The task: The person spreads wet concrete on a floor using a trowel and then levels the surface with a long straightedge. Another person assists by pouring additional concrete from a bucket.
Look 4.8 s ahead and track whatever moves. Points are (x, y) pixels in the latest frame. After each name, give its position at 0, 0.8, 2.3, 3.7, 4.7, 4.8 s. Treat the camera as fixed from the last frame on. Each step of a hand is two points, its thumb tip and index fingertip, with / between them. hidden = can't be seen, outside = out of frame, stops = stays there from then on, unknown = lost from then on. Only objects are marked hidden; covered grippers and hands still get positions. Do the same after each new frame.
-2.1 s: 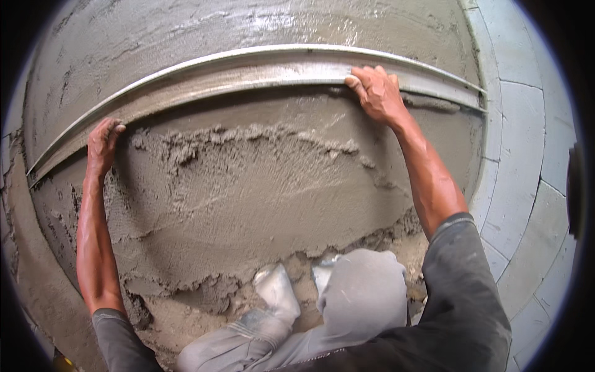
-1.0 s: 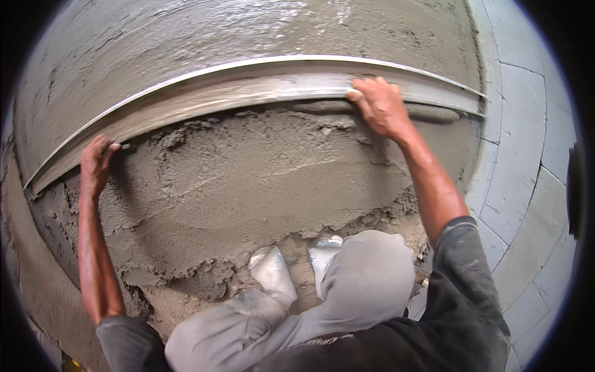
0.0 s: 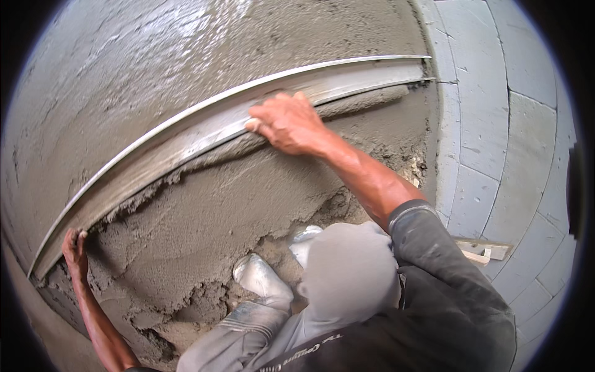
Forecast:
long aluminum straightedge: (205, 128) (204, 146) (177, 159) (208, 67) (205, 95) (205, 96)
steel trowel with wooden handle: hidden hidden hidden (356, 292) (436, 153) (445, 144)
left hand: (81, 233)/(79, 234) (92, 243)/(90, 244) (112, 245)/(108, 244) (94, 237)/(95, 233) stops
right hand: (249, 129)/(266, 131) (264, 141)/(277, 138) (294, 141)/(296, 129) (368, 299)/(371, 295) (428, 179)/(429, 177) (442, 163)/(444, 159)

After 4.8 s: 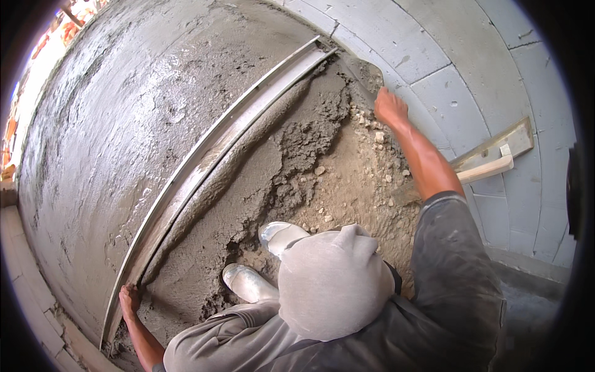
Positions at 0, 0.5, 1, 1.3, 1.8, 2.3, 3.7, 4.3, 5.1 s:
long aluminum straightedge: (197, 168) (195, 171) (189, 172) (184, 179) (183, 179) (124, 252) stops
steel trowel with wooden handle: (371, 82) (340, 84) (309, 109) (289, 134) (263, 147) (210, 191) (159, 288) (133, 312) (165, 348)
left hand: (134, 287)/(132, 286) (134, 287)/(132, 286) (135, 285)/(133, 287) (133, 286)/(132, 287) (133, 286)/(132, 286) (164, 331)/(153, 323) (254, 347)/(245, 344) (254, 342)/(247, 332) (253, 336)/(244, 330)
right hand: (381, 100)/(384, 95) (359, 111)/(361, 109) (343, 143)/(344, 139) (325, 169)/(323, 163) (314, 153)/(309, 149) (254, 173)/(247, 173) (177, 277)/(177, 272) (144, 307)/(145, 302) (163, 338)/(163, 333)

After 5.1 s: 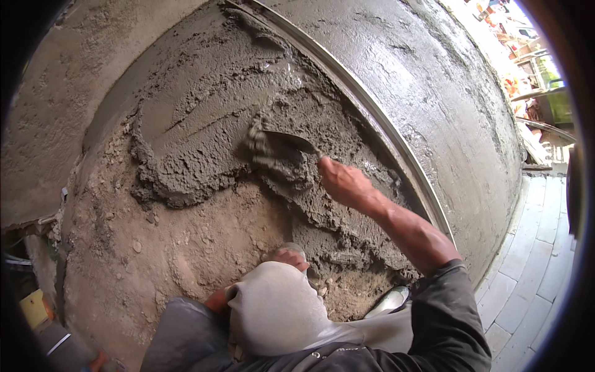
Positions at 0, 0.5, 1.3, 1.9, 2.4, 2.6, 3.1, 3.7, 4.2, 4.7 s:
steel trowel with wooden handle: (294, 143) (301, 86) (289, 45) (275, 18) (265, 12) (257, 3) (231, 73) (267, 87) (315, 125) (351, 168)
left hand: (303, 272)/(308, 261) (288, 272)/(297, 271) (301, 272)/(292, 274) (298, 276)/(293, 276) (304, 271)/(303, 269) (307, 269)/(308, 266) (310, 271)/(315, 264) (306, 262)/(315, 256) (300, 267)/(307, 260) (301, 270)/(311, 262)
right hand: (330, 163)/(333, 163) (313, 115)/(316, 117) (298, 68)/(302, 72) (287, 35)/(291, 32) (271, 26)/(276, 26) (267, 14)/(272, 12) (257, 73)/(263, 73) (300, 97)/(300, 98) (344, 147)/(347, 153) (382, 207)/(381, 206)

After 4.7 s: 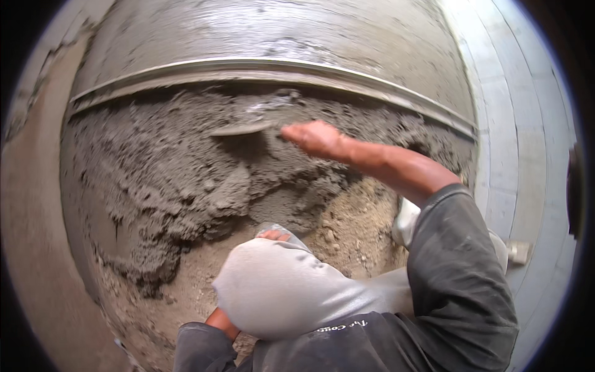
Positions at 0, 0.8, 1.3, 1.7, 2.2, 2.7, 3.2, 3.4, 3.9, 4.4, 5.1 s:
long aluminum straightedge: (277, 73) (277, 73) (351, 96) (345, 102) (340, 107) (332, 116) (334, 121) (341, 120) (339, 131) (335, 140) (293, 146)
steel trowel with wooden handle: (247, 129) (428, 230) stops
left hand: (289, 244)/(289, 231) (216, 114)/(222, 97) (210, 86)/(207, 86) (216, 89)/(208, 92) (221, 93)/(212, 97) (205, 106)/(196, 110) (208, 110)/(200, 113) (221, 111)/(213, 114) (210, 122)/(201, 128) (205, 134)/(197, 139) (232, 138)/(220, 137)
right hand: (297, 133)/(297, 133) (451, 184)/(451, 183) (416, 117)/(419, 120) (421, 117)/(424, 120) (425, 121)/(430, 125) (417, 126)/(420, 131) (419, 128)/(420, 134) (427, 132)/(427, 135) (421, 138)/(427, 145) (419, 141)/(425, 147) (432, 155)/(432, 153)

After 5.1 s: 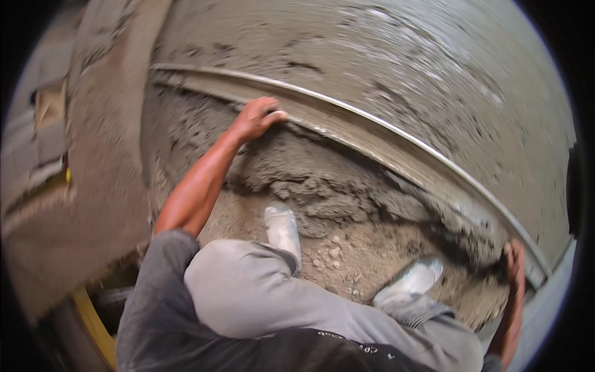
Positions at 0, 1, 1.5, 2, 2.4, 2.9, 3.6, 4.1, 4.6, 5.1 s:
long aluminum straightedge: (372, 139) (368, 159) (368, 183) (362, 174) (362, 161) (372, 149) (367, 86) stops
steel trowel with wooden handle: (439, 318) (439, 318) (439, 318) hidden hidden hidden (440, 301) (440, 290) (258, 134) (255, 144)
left hand: (277, 117)/(269, 111) (257, 128)/(248, 128) (244, 134)/(235, 132) (261, 143)/(253, 135) (268, 148)/(255, 145) (264, 138)/(260, 128) (218, 157)/(216, 145) (225, 249)/(220, 239) (199, 251)/(192, 244) (233, 257)/(239, 248)
right hand: (505, 245)/(507, 243) (489, 246)/(495, 253) (476, 256)/(481, 259) (484, 264)/(491, 264) (486, 261)/(493, 264) (463, 308)/(474, 306) (430, 333)/(442, 330) (429, 319)/(442, 310) (296, 175)/(300, 169) (268, 194)/(263, 187)

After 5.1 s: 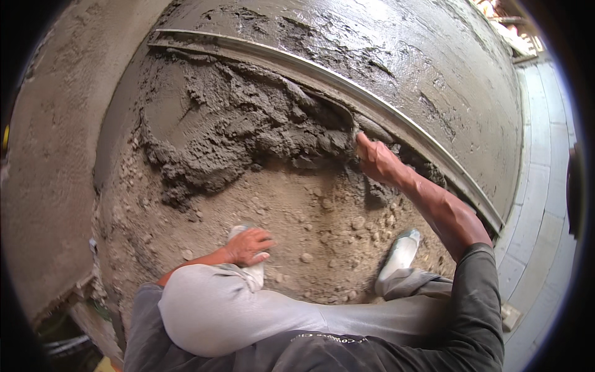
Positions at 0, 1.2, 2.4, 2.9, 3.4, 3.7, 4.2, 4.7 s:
steel trowel with wooden handle: (335, 112) (351, 167) (282, 100) (171, 53) (184, 72) (182, 50) (195, 56) (220, 92)
left hand: (266, 257)/(272, 244) (263, 269)/(274, 259) (270, 265)/(277, 257) (273, 261)/(279, 254) (275, 263)/(284, 253) (275, 264)/(284, 253) (277, 264)/(284, 255) (271, 265)/(279, 254)
right hand: (365, 154)/(363, 147) (343, 201)/(349, 192) (314, 145)/(309, 134) (188, 62)/(192, 62) (207, 73)/(209, 75) (203, 63)/(203, 62) (221, 66)/(224, 67) (255, 93)/(258, 95)

